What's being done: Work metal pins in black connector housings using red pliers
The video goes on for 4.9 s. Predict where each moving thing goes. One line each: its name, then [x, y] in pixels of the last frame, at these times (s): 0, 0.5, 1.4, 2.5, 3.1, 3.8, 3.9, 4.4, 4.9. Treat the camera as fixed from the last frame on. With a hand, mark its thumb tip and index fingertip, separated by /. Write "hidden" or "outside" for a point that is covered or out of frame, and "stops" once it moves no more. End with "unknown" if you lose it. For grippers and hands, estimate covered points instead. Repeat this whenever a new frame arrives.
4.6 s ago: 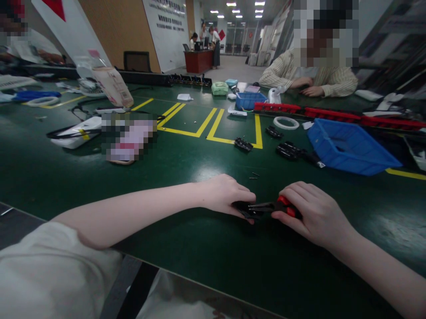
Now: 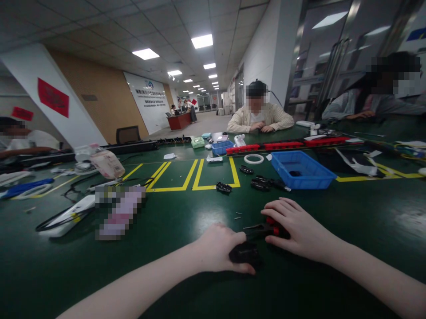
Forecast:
red-handled needle-nose pliers: [272, 229] [273, 227] [265, 233] [267, 239] [266, 239] [268, 239] [268, 238] [268, 240] [266, 242]
black connector housing: [244, 253] [241, 251] [234, 243] [236, 246] [237, 246] [239, 250] [238, 250] stops
left hand: [254, 277]/[238, 251] [253, 272]/[237, 252] [250, 258]/[232, 246] [251, 263]/[234, 248] [251, 261]/[234, 248] [253, 265]/[233, 250] [253, 265]/[233, 250] [252, 267]/[234, 249] [253, 276]/[232, 252]
right hand: [268, 237]/[262, 215] [282, 231]/[275, 206] [274, 238]/[268, 218] [275, 245]/[268, 227] [274, 245]/[265, 229] [274, 246]/[265, 228] [274, 245]/[265, 226] stops

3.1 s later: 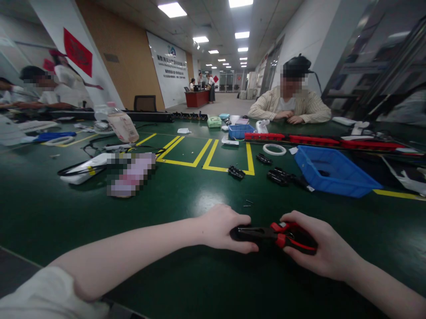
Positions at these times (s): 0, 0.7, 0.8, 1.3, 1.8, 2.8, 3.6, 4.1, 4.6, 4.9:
left hand: [257, 252]/[240, 235] [258, 256]/[238, 236] [258, 256]/[238, 236] [257, 258]/[239, 235] [256, 267]/[237, 238] [255, 258]/[242, 233] [256, 259]/[240, 236] [254, 253]/[258, 227] [248, 263]/[263, 222] [247, 267]/[261, 218]

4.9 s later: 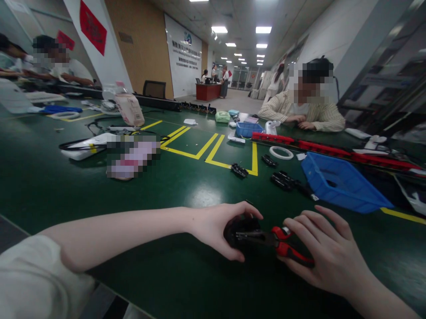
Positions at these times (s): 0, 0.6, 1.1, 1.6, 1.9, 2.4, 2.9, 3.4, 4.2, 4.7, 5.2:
red-handled needle-nose pliers: [278, 241] [274, 241] [273, 240] [270, 240] [271, 239] [273, 240] [272, 238] [273, 239] [273, 237] [273, 239] [270, 238]
black connector housing: [240, 230] [240, 225] [236, 224] [237, 225] [236, 225] [236, 227] [236, 225] [236, 227] [231, 219] [227, 221] [227, 224]
left hand: [240, 268]/[261, 221] [244, 264]/[262, 204] [241, 260]/[256, 215] [241, 257]/[254, 214] [246, 257]/[253, 214] [246, 258]/[250, 223] [247, 257]/[253, 214] [248, 253]/[258, 209] [236, 233]/[249, 209] [229, 249]/[232, 217] [231, 247]/[224, 221]
right hand: [283, 247]/[282, 224] [279, 247]/[281, 226] [279, 248]/[278, 228] [275, 250]/[274, 226] [275, 250]/[273, 228] [278, 250]/[277, 224] [277, 250]/[275, 226] [275, 250]/[273, 232] [277, 249]/[275, 230] stops

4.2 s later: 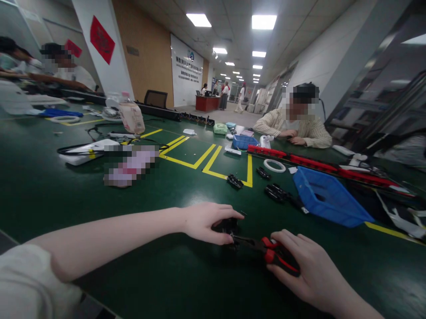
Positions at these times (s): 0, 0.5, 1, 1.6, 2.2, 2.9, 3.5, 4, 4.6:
black connector housing: [226, 229] [221, 232] [221, 234] [222, 237] [220, 238] [223, 231] stops
left hand: [230, 244]/[244, 220] [223, 260]/[227, 227] [225, 258]/[219, 232] [224, 261]/[217, 233] [224, 254]/[226, 237] [226, 246]/[227, 230] [226, 250]/[226, 230] [227, 254]/[225, 230] [232, 250]/[225, 230]
right hand: [270, 261]/[268, 241] [268, 262]/[268, 241] [268, 262]/[269, 238] [267, 260]/[268, 236] [270, 262]/[268, 236] [273, 255]/[275, 232] [271, 257]/[273, 234] [269, 259]/[272, 234] [269, 257]/[269, 237]

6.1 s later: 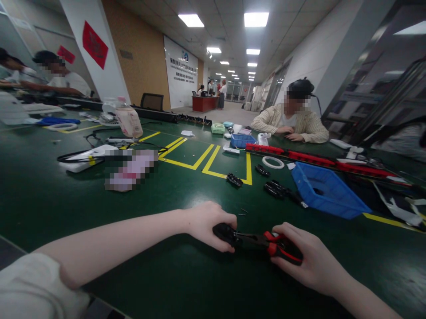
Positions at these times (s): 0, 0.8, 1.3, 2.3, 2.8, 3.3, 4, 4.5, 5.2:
left hand: [231, 254]/[232, 234] [233, 250]/[236, 234] [231, 253]/[236, 235] [233, 256]/[234, 237] [230, 260]/[236, 237] [231, 259]/[233, 238] [233, 257]/[234, 241] [233, 261]/[234, 243] [231, 253]/[245, 230]
right hand: [274, 254]/[269, 234] [276, 249]/[275, 226] [275, 252]/[274, 230] [272, 253]/[272, 232] [270, 257]/[267, 237] [273, 254]/[269, 234] [274, 259]/[271, 238] [273, 262]/[270, 237] [278, 258]/[276, 235]

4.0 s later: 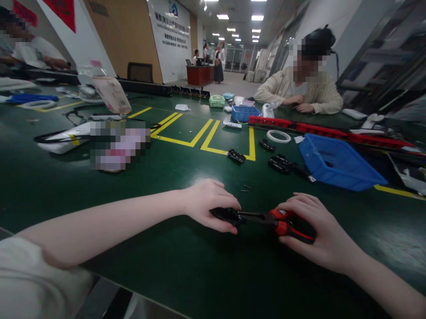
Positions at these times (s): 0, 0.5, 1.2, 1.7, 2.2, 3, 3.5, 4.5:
red-handled needle-nose pliers: [277, 222] [274, 222] [279, 220] [273, 219] [269, 220] [269, 221] [269, 227] [267, 228]
black connector housing: [227, 215] [226, 218] [230, 213] [230, 215] [231, 215] [230, 218] [227, 225] [226, 228]
left hand: [236, 233]/[236, 217] [236, 237]/[237, 219] [234, 228]/[249, 206] [233, 234]/[251, 202] [233, 234]/[249, 208] [235, 237]/[242, 218] [232, 247]/[233, 224] [231, 252]/[236, 227]
right hand: [279, 233]/[276, 213] [277, 235]/[274, 212] [282, 231]/[282, 210] [278, 229]/[280, 209] [272, 232]/[272, 213] [274, 232]/[271, 212] [274, 235]/[273, 213] [271, 238]/[267, 217]

